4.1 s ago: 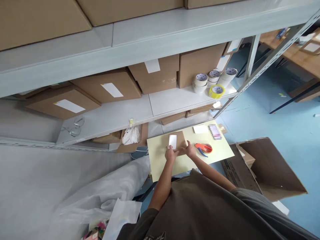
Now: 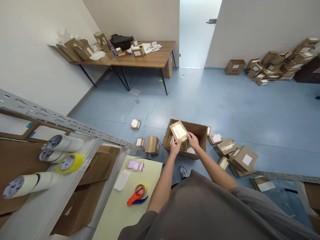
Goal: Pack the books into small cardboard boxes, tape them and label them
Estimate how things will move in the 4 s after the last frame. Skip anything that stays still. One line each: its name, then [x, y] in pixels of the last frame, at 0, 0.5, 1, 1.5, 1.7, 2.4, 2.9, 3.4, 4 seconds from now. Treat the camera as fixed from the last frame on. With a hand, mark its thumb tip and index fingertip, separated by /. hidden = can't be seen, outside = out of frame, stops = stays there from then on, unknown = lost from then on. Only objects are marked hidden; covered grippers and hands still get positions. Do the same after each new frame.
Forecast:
orange and blue tape dispenser: [138, 195] [138, 195] [138, 195] [138, 195] [138, 195] [143, 191] [128, 201] outside outside
right hand: [187, 134]/[186, 131] [180, 123]/[180, 119] [143, 151]/[142, 146] [99, 223]/[94, 213] [117, 214]/[112, 206] [144, 199]/[143, 194] [132, 207]/[127, 202] outside outside

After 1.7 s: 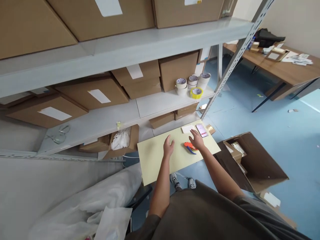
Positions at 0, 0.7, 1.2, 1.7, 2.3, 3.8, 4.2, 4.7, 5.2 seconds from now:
orange and blue tape dispenser: [190, 147] [192, 145] [190, 139] [180, 134] [173, 127] [168, 102] [172, 101] stops
left hand: [175, 140]/[171, 135] [188, 161]/[185, 157] [181, 151]/[180, 147] [169, 135]/[170, 132] [162, 127]/[162, 128] [157, 129]/[154, 123] [154, 147]/[153, 141] [146, 188]/[142, 180] outside
right hand: [190, 137]/[189, 131] [191, 150]/[191, 147] [192, 144]/[191, 139] [181, 140]/[182, 136] [174, 136]/[173, 125] [169, 105]/[168, 100] [165, 124]/[161, 116] [157, 168]/[151, 163] [132, 217]/[125, 210]

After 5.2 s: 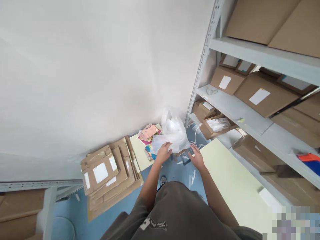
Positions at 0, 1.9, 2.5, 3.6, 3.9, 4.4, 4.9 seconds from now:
small pink book: [150, 131] [149, 132] [142, 135] [212, 145] [258, 171] [270, 163] [272, 161]
right hand: [189, 153]/[189, 145] [153, 141]/[151, 136] unknown

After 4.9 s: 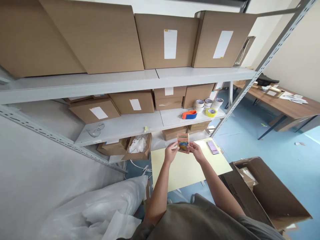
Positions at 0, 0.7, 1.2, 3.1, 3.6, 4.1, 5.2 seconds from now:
orange and blue tape dispenser: [189, 115] [189, 115] [189, 115] [189, 115] [189, 115] [189, 114] [204, 142]
small pink book: [183, 143] [183, 137] [182, 143] [158, 159] stops
left hand: [181, 148]/[178, 141] [190, 142]/[185, 135] [184, 144]/[179, 141] [156, 155]/[154, 151] [180, 137]/[178, 131] [183, 135]/[181, 130] [176, 150]/[175, 144]
right hand: [186, 147]/[184, 142] [193, 143]/[189, 139] [191, 143]/[189, 141] [168, 152]/[168, 148] [195, 137]/[194, 132] [194, 116]/[190, 112] [205, 147]/[203, 145]

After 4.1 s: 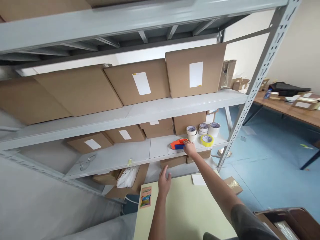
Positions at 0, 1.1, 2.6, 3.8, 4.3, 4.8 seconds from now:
orange and blue tape dispenser: [179, 144] [194, 186] [221, 211] stops
white foam wrapping sheet: outside outside outside outside outside [128, 228]
left hand: [169, 173]/[168, 165] [158, 195]/[159, 186] outside/[152, 238] outside outside outside
right hand: [185, 147]/[181, 142] [194, 195]/[193, 191] [177, 205]/[174, 195] outside outside [147, 223]/[145, 215]

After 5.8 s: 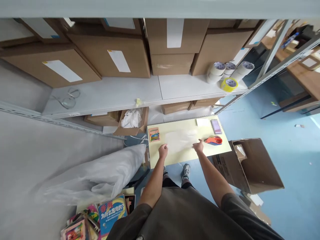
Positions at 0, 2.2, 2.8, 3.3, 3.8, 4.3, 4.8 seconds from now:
small pink book: [154, 134] [168, 141] [167, 139] [176, 136] [179, 136] [174, 139] [180, 137]
left hand: [167, 147]/[168, 144] [164, 146]/[165, 143] [167, 145]/[166, 145] [179, 143]/[178, 142] [180, 147]/[181, 142] [174, 142]/[172, 139] [187, 142]/[184, 138]
right hand: [194, 144]/[197, 139] [171, 142]/[172, 141] [175, 151]/[170, 143] unknown

